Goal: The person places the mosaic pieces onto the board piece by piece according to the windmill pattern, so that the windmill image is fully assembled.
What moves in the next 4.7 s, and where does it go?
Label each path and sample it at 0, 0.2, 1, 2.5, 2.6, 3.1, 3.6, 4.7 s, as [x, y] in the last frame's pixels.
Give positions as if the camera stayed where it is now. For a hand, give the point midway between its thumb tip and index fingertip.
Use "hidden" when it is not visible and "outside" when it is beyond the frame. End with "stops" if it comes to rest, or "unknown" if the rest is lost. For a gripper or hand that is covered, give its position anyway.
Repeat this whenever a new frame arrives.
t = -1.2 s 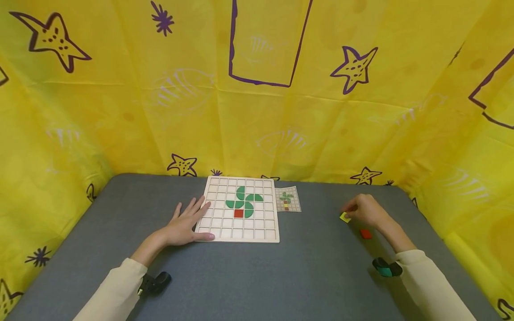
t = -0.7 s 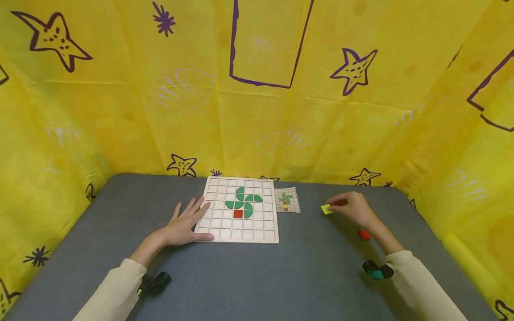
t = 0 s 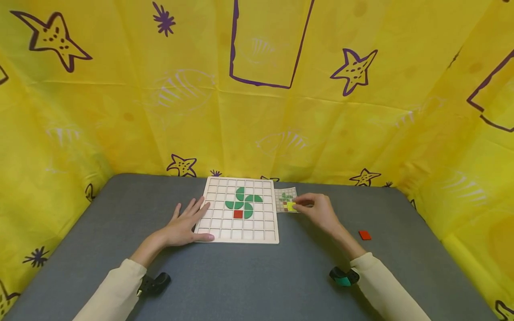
yellow square mosaic tile: [292, 207] [282, 206] [244, 221] [238, 224] stops
right hand: [291, 206] [280, 205] [241, 220] [274, 220] [281, 219] [315, 222] [350, 231] [359, 244]

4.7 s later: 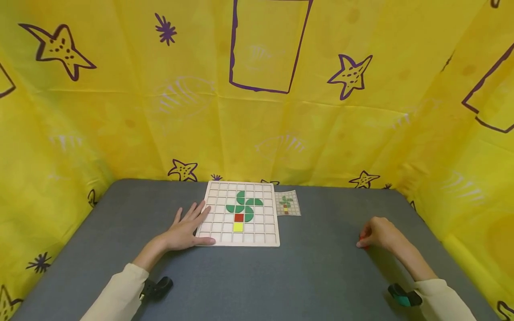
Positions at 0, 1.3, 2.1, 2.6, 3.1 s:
red square mosaic tile: hidden [314, 218] [283, 220] [255, 229] [239, 236]
right hand: [359, 246] [313, 217] [280, 221] [252, 231] [236, 236]

